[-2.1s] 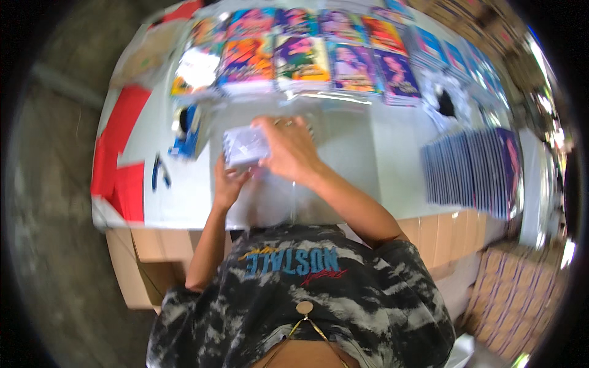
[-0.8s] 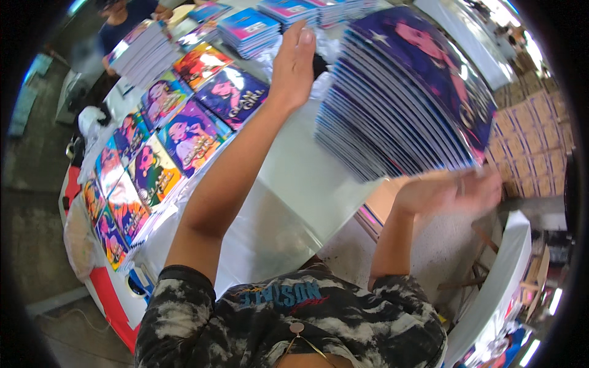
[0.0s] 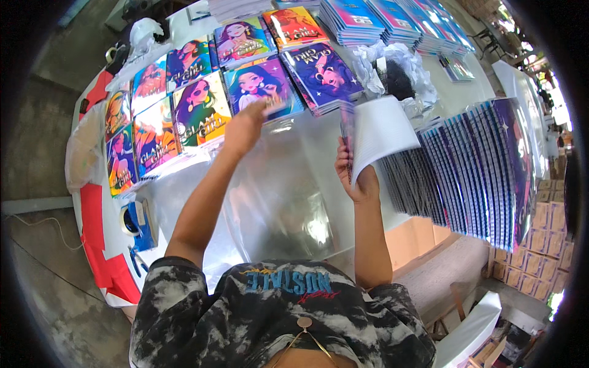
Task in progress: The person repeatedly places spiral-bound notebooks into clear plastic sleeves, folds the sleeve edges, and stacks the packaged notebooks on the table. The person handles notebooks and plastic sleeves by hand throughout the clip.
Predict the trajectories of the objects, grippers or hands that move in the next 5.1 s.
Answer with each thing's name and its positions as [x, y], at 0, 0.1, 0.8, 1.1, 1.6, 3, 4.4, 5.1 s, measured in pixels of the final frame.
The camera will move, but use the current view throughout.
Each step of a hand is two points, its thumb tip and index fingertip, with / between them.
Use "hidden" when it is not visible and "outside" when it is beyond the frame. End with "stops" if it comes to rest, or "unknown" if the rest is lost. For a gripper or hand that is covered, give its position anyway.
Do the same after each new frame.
dark purple notebook with blue back: [373, 138] [335, 142] [162, 237] [162, 237] [162, 237] [162, 237] [162, 237] hidden
purple-pink Glam Girl notebook: [260, 89] [244, 82] [207, 219] [207, 219] [207, 219] [207, 219] [207, 219] hidden
cream and green Glam Girl notebook: [202, 109] [202, 109] [202, 109] [208, 110] [224, 207] hidden hidden hidden
orange and pink Glam Girl notebook: [155, 136] [155, 136] [155, 136] [156, 143] [165, 220] hidden hidden hidden
Glam Girl notebook with golden portrait: [116, 112] [116, 112] [116, 112] [116, 112] [116, 112] [114, 113] [142, 139] hidden
lilac and green Glam Girl notebook: [243, 40] [243, 40] [243, 40] [243, 40] [243, 40] [241, 39] [270, 17] hidden
pink and blue Glam Girl notebook: [149, 83] [149, 83] [149, 83] [149, 83] [149, 83] [149, 83] hidden [117, 226]
dark blue Glam Girl notebook: [190, 61] [190, 61] [190, 61] [190, 61] [190, 61] [190, 61] hidden [235, 233]
left hand: [260, 115]/[254, 101] [227, 111]/[226, 105] [179, 190]/[164, 171] [170, 167]/[162, 150] [196, 249]/[189, 233] [122, 127]/[111, 120] [125, 180]/[126, 179] [119, 279]/[119, 262]
right hand: [356, 148]/[342, 140] [344, 163]/[333, 153] [192, 126]/[204, 109] [192, 134]/[208, 101] [238, 184]/[220, 177] [205, 66]/[208, 58] [266, 23]/[269, 1] [258, 203]/[249, 204]

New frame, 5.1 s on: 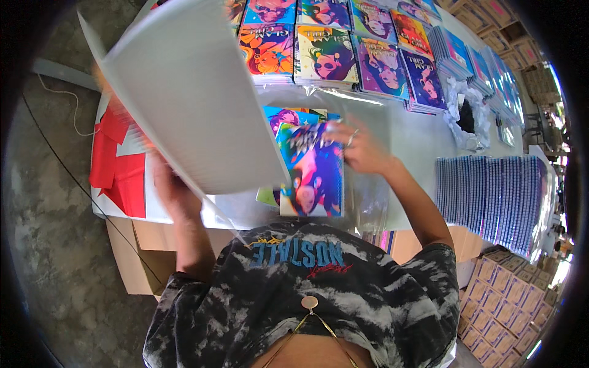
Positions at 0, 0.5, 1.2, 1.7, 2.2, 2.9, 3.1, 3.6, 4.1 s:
dark blue Glam Girl notebook: [313, 170] [288, 157] [289, 156] hidden hidden hidden hidden hidden hidden
red-orange notebook with blue-pink back: [411, 35] [411, 35] [407, 32] [288, 140] [288, 146] hidden hidden hidden hidden
stack of spiral notebooks with blue-pink cover: hidden hidden hidden hidden hidden [298, 175] [306, 174] [309, 177] [305, 141]
left hand: [159, 163]/[168, 143] [257, 154]/[252, 142] [298, 176]/[290, 157] [273, 134]/[256, 123] [279, 152]/[257, 132] [266, 203]/[248, 146] [293, 199]/[270, 148] [289, 200]/[273, 155] [287, 163]/[278, 161]
right hand: [347, 152]/[339, 149] [338, 164]/[336, 165] [417, 42]/[413, 35] [345, 137]/[362, 121] [310, 139]/[334, 138] [319, 205]/[347, 157] [314, 204]/[344, 156] [318, 199]/[343, 161] [316, 164]/[330, 169]

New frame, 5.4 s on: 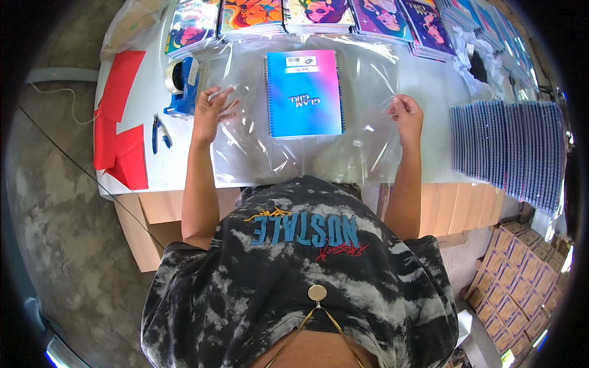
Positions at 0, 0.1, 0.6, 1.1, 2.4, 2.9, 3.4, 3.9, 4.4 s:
stack of spiral notebooks with blue-pink cover: [305, 94] [305, 94] [305, 94] [299, 101] [304, 98] [306, 96] [308, 97] [306, 97] [301, 72]
clear plastic sleeve: [306, 115] [307, 111] [314, 103] [297, 103] [299, 104] [294, 109] [291, 104] [306, 99] [293, 65]
left hand: [227, 95]/[223, 88] [235, 111]/[235, 107] [290, 91]/[288, 98] [266, 66]/[257, 49] [299, 104]/[291, 76] [169, 96]/[168, 101] [155, 121]/[158, 123] [275, 86]/[251, 78] [260, 83]/[246, 61]
right hand: [391, 98]/[392, 97] [391, 95]/[388, 98] [347, 87]/[345, 96] [290, 103]/[297, 103] [294, 103]/[300, 107] [299, 112]/[298, 114] [306, 108]/[298, 57] [303, 111]/[302, 51] [320, 85]/[354, 47]

